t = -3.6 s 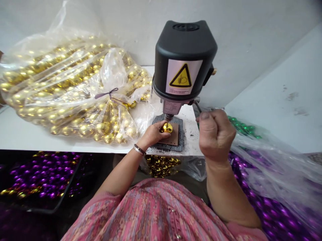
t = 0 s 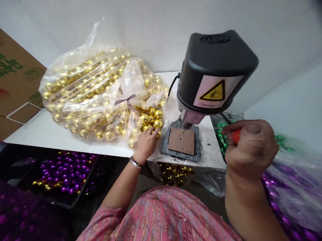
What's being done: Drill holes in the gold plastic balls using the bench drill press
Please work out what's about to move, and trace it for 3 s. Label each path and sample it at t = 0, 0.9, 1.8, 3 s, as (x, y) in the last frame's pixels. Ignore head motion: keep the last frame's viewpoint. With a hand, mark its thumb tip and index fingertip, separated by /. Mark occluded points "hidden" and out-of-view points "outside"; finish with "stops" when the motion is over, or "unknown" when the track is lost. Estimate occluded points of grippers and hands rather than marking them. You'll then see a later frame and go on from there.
gold plastic ball: hidden (169, 138) (176, 132) (182, 136)
drill press lever with red handle: (236, 136) (234, 136) (250, 73) (224, 139)
left hand: (155, 137)/(160, 130) (174, 141)/(168, 131) (180, 135)/(177, 131) (185, 142)/(184, 131)
right hand: (248, 122)/(226, 129) (245, 126)/(225, 132) (269, 33)/(244, 74) (221, 138)/(215, 136)

